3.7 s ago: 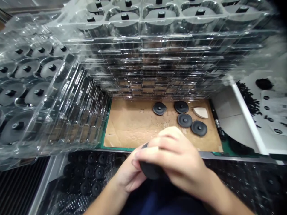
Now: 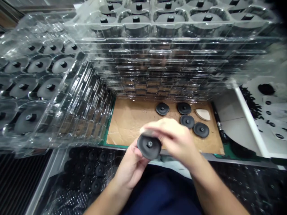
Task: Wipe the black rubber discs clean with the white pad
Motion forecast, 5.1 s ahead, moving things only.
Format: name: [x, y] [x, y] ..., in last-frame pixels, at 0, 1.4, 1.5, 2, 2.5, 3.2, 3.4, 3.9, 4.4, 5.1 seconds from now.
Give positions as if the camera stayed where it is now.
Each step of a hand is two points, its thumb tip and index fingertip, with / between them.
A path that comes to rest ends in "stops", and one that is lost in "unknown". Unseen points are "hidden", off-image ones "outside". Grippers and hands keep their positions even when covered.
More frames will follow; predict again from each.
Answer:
black rubber disc: [149, 145] [149, 150] [149, 150] [152, 153] [152, 151] [150, 148] [146, 150] [142, 138] [148, 143] [147, 139]
white triangular pad: [149, 132] [144, 142] [158, 125] [177, 142] [170, 143] [157, 144] [159, 146] [164, 147] [148, 146] [161, 148]
right hand: [155, 135]/[145, 135] [157, 138]/[145, 139] [161, 128]/[152, 126] [175, 145]/[168, 137] [155, 157]/[138, 154] [172, 150]/[160, 142] [160, 148]/[146, 144] [167, 143]/[163, 141] [148, 150]/[139, 147] [166, 147]/[156, 144]

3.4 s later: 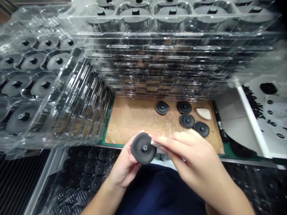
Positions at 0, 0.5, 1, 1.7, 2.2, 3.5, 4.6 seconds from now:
black rubber disc: [144, 149] [140, 136] [146, 142] [145, 137] [146, 135] [145, 135] [150, 143]
white triangular pad: [158, 145] [163, 146] [146, 145] [159, 147] [174, 141] [171, 151] [159, 152]
left hand: [146, 154]/[145, 132] [134, 137]/[137, 124] [148, 144]/[148, 131] [145, 140]/[143, 122] [143, 139]/[143, 122] [141, 135]/[141, 119] [154, 152]/[152, 128]
right hand: [159, 148]/[145, 143] [166, 141]/[162, 139] [147, 150]/[137, 147] [165, 147]/[155, 143] [170, 144]/[163, 137] [174, 146]/[168, 144] [165, 153]/[154, 148]

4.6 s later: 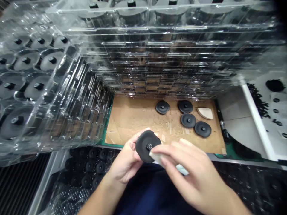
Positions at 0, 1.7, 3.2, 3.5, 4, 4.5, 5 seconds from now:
black rubber disc: [148, 147] [142, 166] [133, 154] [134, 154] [131, 161] [150, 160] [151, 167]
white triangular pad: [158, 157] hidden [157, 128] [155, 139] [148, 131] stops
left hand: [153, 157]/[151, 130] [142, 160]/[150, 148] [128, 163]/[137, 135] [124, 163]/[139, 137] [114, 159]/[140, 147] [157, 171]/[131, 142] [146, 173]/[151, 162]
right hand: [164, 158]/[153, 153] [140, 161]/[125, 163] [158, 128]/[152, 123] [157, 140]/[153, 137] [150, 131]/[146, 126] [175, 155]/[172, 144] [155, 163]/[157, 155]

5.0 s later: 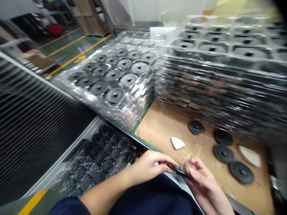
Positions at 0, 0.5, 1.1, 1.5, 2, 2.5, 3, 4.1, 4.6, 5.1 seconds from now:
black rubber disc: [178, 170] [82, 179] hidden hidden hidden hidden hidden hidden hidden hidden
white triangular pad: [178, 143] [178, 143] [178, 143] [178, 143] [178, 143] [178, 143] [178, 143] [179, 154] [210, 172] [200, 155]
black rubber disc: hidden hidden hidden hidden hidden [199, 159] [174, 135] [176, 147] [198, 163] [196, 176]
left hand: [173, 172]/[178, 166] [85, 174]/[85, 170] [106, 163]/[112, 159] [161, 155]/[168, 158] [164, 142]/[168, 144] [195, 152]/[193, 136] [168, 131]/[173, 128] [182, 151]/[180, 139] [202, 173]/[198, 152] [201, 169]/[199, 160]
right hand: [186, 168]/[185, 163] [162, 165]/[162, 164] [164, 160]/[158, 160] unknown

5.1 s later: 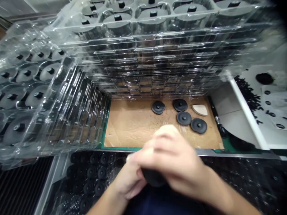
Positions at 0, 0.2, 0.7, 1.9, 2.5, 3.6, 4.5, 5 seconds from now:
white triangular pad: [163, 139] [162, 134] [164, 138] [163, 128] [143, 141] [163, 126] [165, 134] [166, 137]
black rubber disc: [154, 172] [149, 155] [146, 143] [145, 145] [149, 136] [156, 149] [154, 167] [145, 149]
left hand: [152, 167]/[159, 148] [143, 163]/[153, 140] [141, 146]/[147, 136] [139, 149]/[148, 132] [151, 137]/[150, 125] [154, 156]/[158, 134] [151, 151]/[157, 143] [138, 153]/[145, 134]
right hand: [151, 157]/[134, 164] [161, 131]/[157, 120] [164, 138]/[160, 134] [163, 125]/[158, 122] [151, 141]/[140, 136] [170, 130]/[158, 130] [161, 150]/[141, 153] [165, 139]/[159, 131]

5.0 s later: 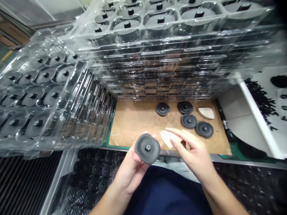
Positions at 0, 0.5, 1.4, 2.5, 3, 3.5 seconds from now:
white triangular pad: [169, 139] [139, 156] [169, 147] [185, 141] [155, 141] [174, 136]
black rubber disc: [148, 149] [149, 146] [151, 147] [152, 145] [152, 144] [150, 141]
left hand: [141, 152]/[148, 135] [149, 156]/[155, 139] [149, 152]/[156, 134] [152, 157]/[150, 129] [150, 155]/[148, 130] [151, 146]/[150, 127]
right hand: [168, 140]/[162, 132] [152, 159]/[138, 148] [170, 147]/[164, 144] [186, 140]/[181, 130] [168, 147]/[155, 141] [173, 137]/[167, 130]

